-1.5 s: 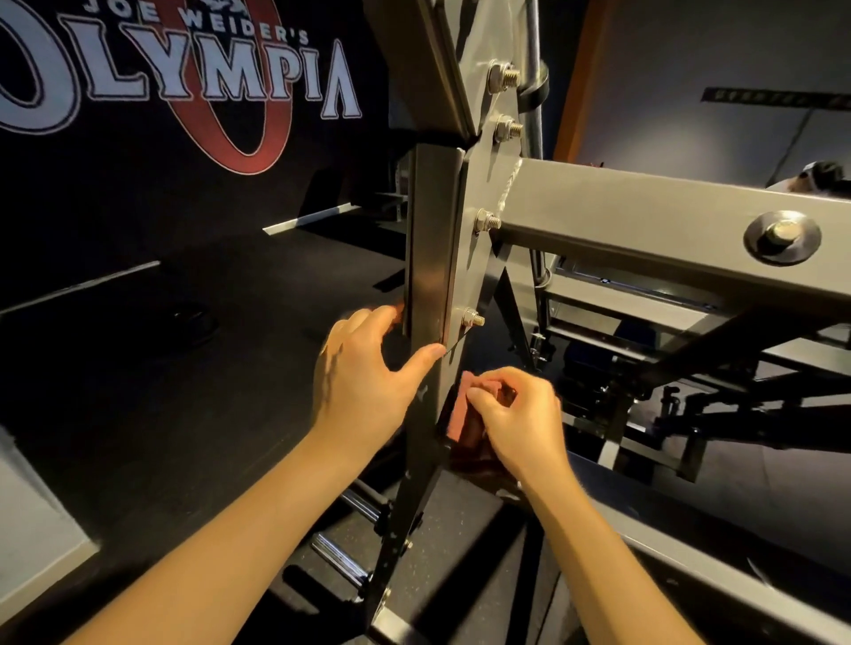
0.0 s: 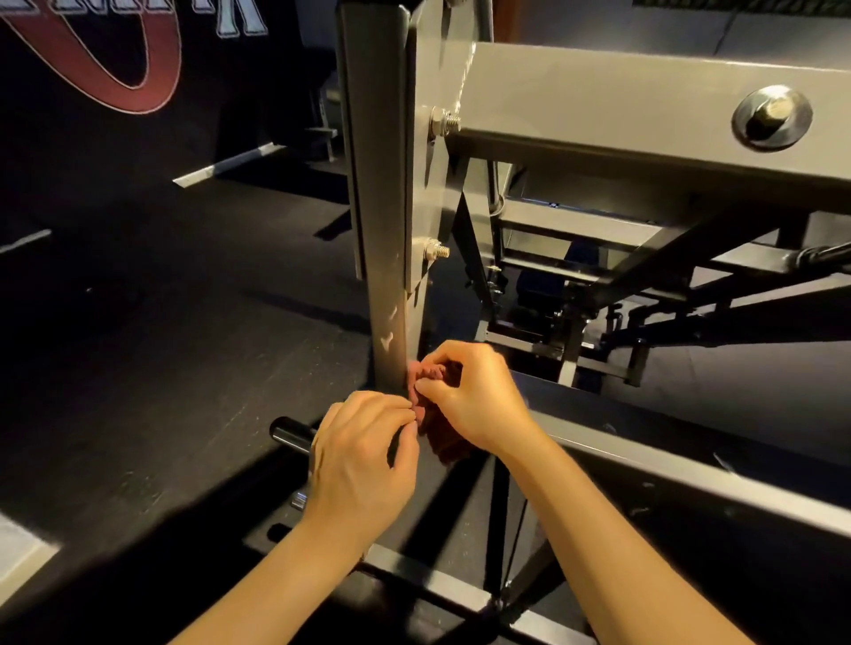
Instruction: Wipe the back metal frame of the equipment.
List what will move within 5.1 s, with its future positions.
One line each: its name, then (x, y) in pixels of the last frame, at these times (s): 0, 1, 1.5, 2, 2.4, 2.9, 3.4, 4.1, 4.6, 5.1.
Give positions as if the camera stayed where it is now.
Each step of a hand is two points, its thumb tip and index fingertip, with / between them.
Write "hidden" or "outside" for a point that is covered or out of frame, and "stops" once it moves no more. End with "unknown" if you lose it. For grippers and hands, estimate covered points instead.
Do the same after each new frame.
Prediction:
reddish-brown cleaning cloth: (439, 415) (575, 400) (553, 397) (569, 401) (537, 405) (636, 427) (769, 469) (738, 465) (766, 477) (735, 467)
left hand: (408, 427)/(415, 412) (458, 414)/(461, 389) (455, 426)/(455, 398) (459, 435)/(455, 398) (489, 430)/(484, 393) (535, 448)/(518, 408) (633, 475)/(607, 425) (662, 474)/(623, 426) (664, 474)/(628, 423) (670, 477)/(634, 423)
right hand: (422, 374)/(420, 363) (562, 372)/(561, 358) (543, 392)/(549, 383) (561, 393)/(565, 396) (533, 398)/(540, 393) (630, 422)/(638, 424) (765, 477)/(773, 468) (740, 477)/(746, 460) (763, 487)/(771, 465) (731, 478)/(742, 459)

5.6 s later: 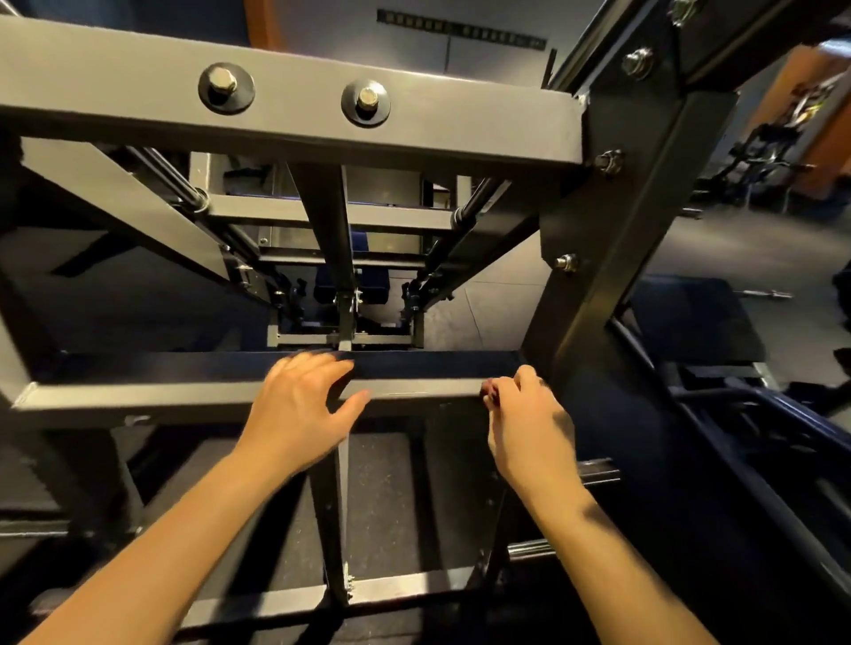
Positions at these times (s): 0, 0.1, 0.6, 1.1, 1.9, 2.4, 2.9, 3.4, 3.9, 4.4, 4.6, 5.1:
reddish-brown cleaning cloth: (489, 392) (524, 396) (522, 421) (440, 426) (401, 425) (368, 427) (354, 425) (304, 425) (269, 415) (147, 434) (164, 438) (185, 435)
left hand: (370, 390)/(349, 361) (415, 390)/(405, 349) (410, 422)/(406, 376) (345, 436)/(350, 392) (305, 425)/(315, 386) (247, 421)/(258, 384) (235, 425)/(261, 382) (236, 423)/(261, 383) (136, 439)/(144, 394) (77, 440)/(99, 397) (70, 439)/(94, 396) (42, 451)/(73, 401)
right hand: (489, 396)/(489, 383) (519, 391)/(522, 378) (523, 410)/(534, 399) (442, 415)/(447, 401) (421, 418)/(415, 410) (386, 417)/(380, 412) (365, 420)/(358, 418) (319, 418)/(313, 414) (272, 401)/(280, 400) (159, 421)/(161, 420) (179, 428)/(179, 428) (199, 423)/(201, 424)

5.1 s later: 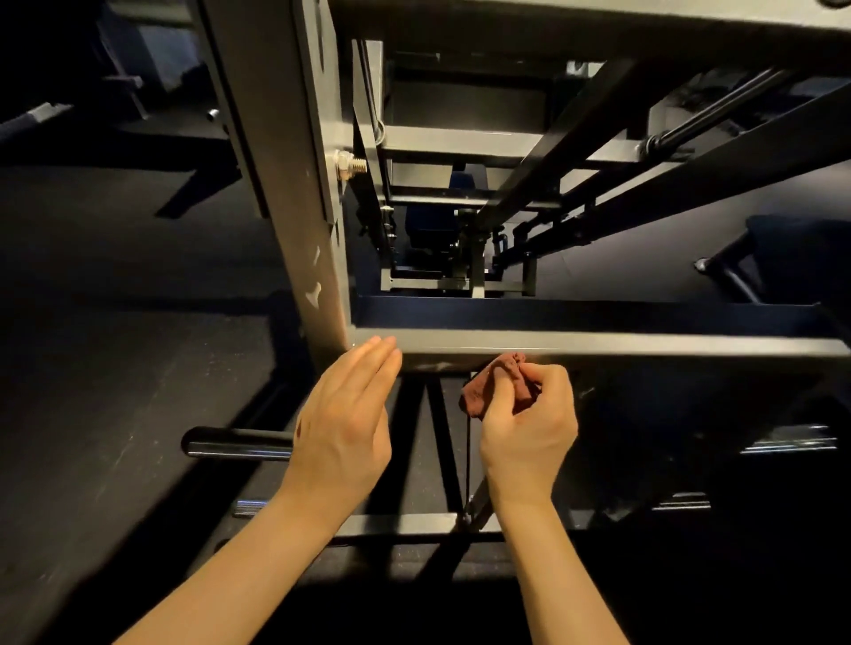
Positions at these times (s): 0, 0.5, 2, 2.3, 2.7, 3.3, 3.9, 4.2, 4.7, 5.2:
reddish-brown cleaning cloth: (496, 386) (486, 388) (448, 391) (455, 393) (391, 388) (382, 400) (328, 369) (329, 358) (317, 366) (302, 312)
left hand: (364, 394)/(389, 346) (375, 397)/(378, 340) (470, 406)/(421, 371) (463, 373)/(448, 358) (386, 372)/(360, 373) (371, 378)/(367, 379) (324, 337)/(311, 338) (316, 335)/(313, 333) (308, 352)/(302, 341) (304, 295)/(294, 285)
right hand: (506, 374)/(517, 375) (496, 376)/(502, 378) (463, 377)/(458, 353) (503, 333)/(489, 318) (487, 356)/(475, 330) (486, 353)/(475, 335) (400, 317)/(383, 276) (379, 223)/(383, 138) (377, 218)/(356, 152) (382, 223)/(357, 152)

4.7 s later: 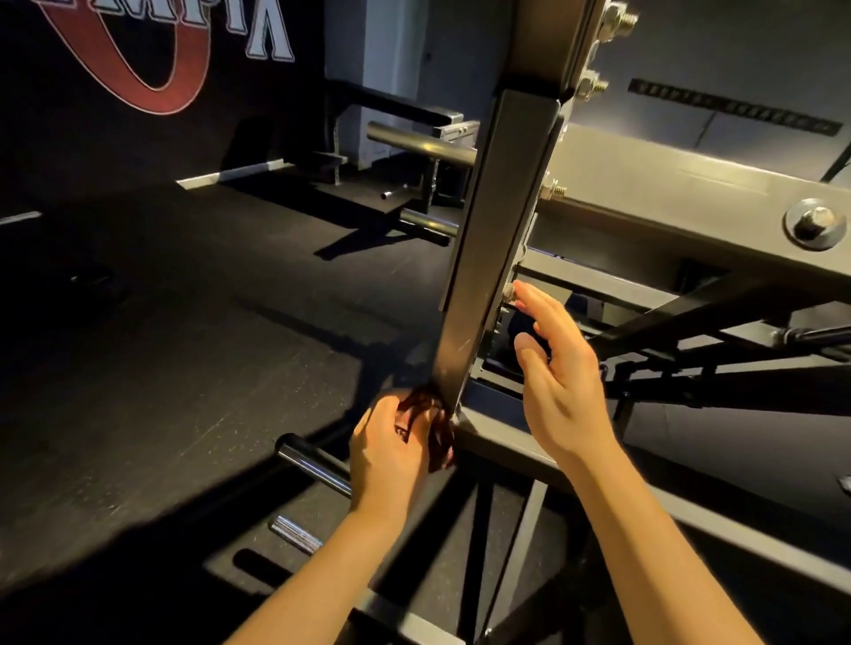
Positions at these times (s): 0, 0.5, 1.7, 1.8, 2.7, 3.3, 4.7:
reddish-brown cleaning cloth: (425, 423) (439, 379) (443, 350) (460, 320) (381, 436) (406, 486) (425, 458)
left hand: (423, 409)/(422, 399) (445, 367)/(442, 358) (455, 337)/(442, 327) (472, 306)/(463, 295) (383, 407)/(373, 420) (405, 464)/(400, 452) (378, 473)/(377, 465)
right hand: (522, 334)/(520, 284) (521, 337)/(521, 285) (526, 337)/(519, 283) (526, 336)/(520, 281) (509, 427)/(507, 384) (424, 511)/(428, 474) (427, 451)/(441, 443)

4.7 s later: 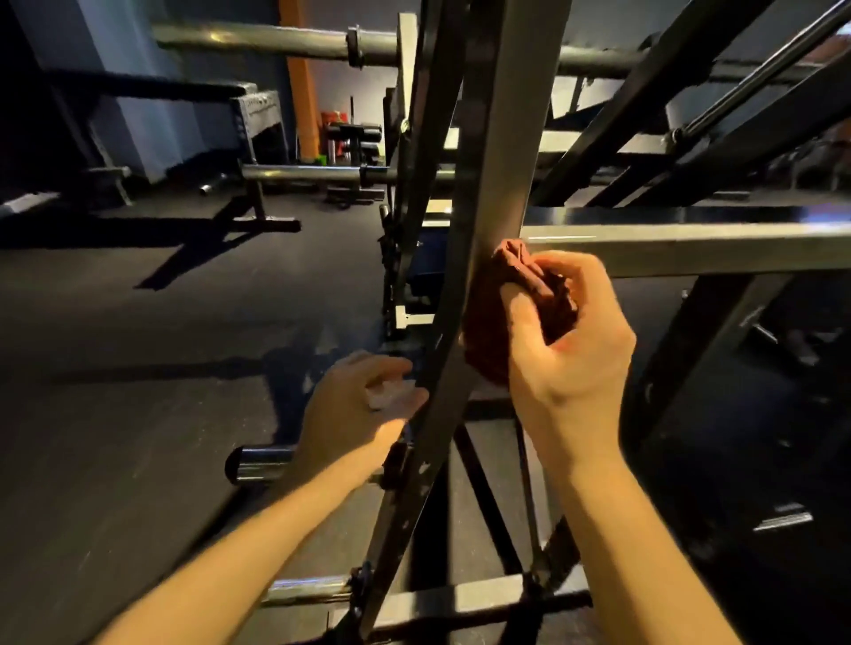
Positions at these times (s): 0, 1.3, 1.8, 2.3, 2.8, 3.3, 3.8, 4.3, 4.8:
reddish-brown cleaning cloth: (512, 306) (473, 343) (490, 285) (482, 301) (447, 401) (444, 444) (425, 483) (412, 529) (409, 545)
left hand: (427, 392)/(423, 379) (419, 415)/(422, 421) (424, 410)/(417, 407) (423, 425)/(417, 423) (399, 469)/(399, 452) (393, 486)/(384, 457) (391, 481)/(379, 449) stops
right hand: (511, 293)/(527, 270) (469, 342)/(470, 324) (498, 268)/(497, 252) (492, 289)/(494, 274) (448, 392)/(454, 378) (437, 439)/(444, 420) (423, 479)/(424, 469) (405, 528)/(409, 508) (400, 537)/(405, 524)

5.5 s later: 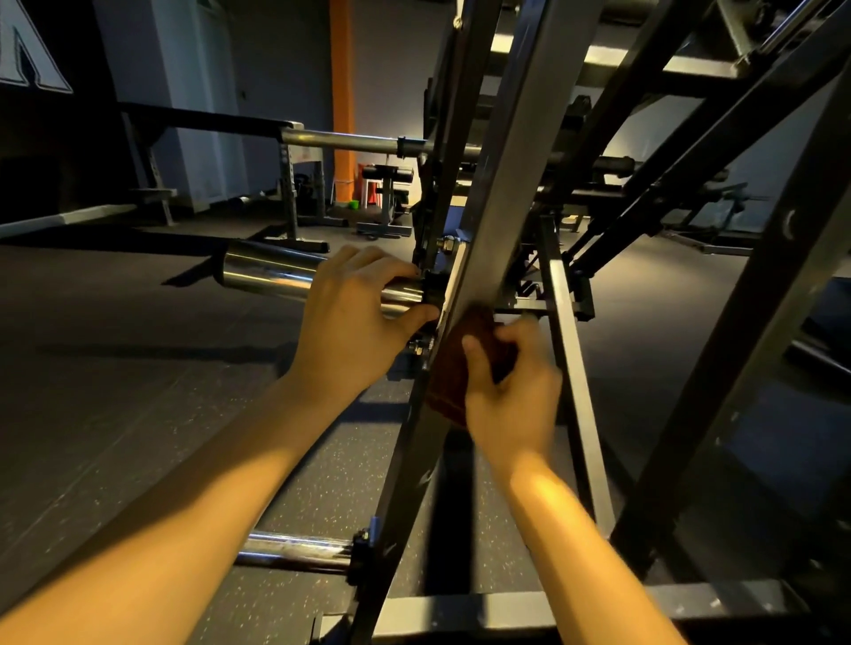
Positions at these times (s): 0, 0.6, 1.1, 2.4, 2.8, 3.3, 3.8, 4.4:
reddish-brown cleaning cloth: (465, 367) (422, 460) (430, 469) (450, 526) (466, 380) (450, 391) (442, 425) (415, 541)
left hand: (432, 309)/(414, 276) (396, 407)/(388, 391) (403, 409)/(411, 402) (424, 377)/(416, 384) (422, 374)/(415, 389) (433, 352)/(411, 378) (419, 403)/(422, 413) (420, 453)/(414, 444)
right hand: (464, 343)/(482, 336) (423, 441)/(439, 428) (428, 442)/(441, 432) (450, 491)/(464, 486) (483, 372)/(504, 353) (464, 386)/(482, 377) (454, 419)/(472, 410) (420, 519)/(436, 518)

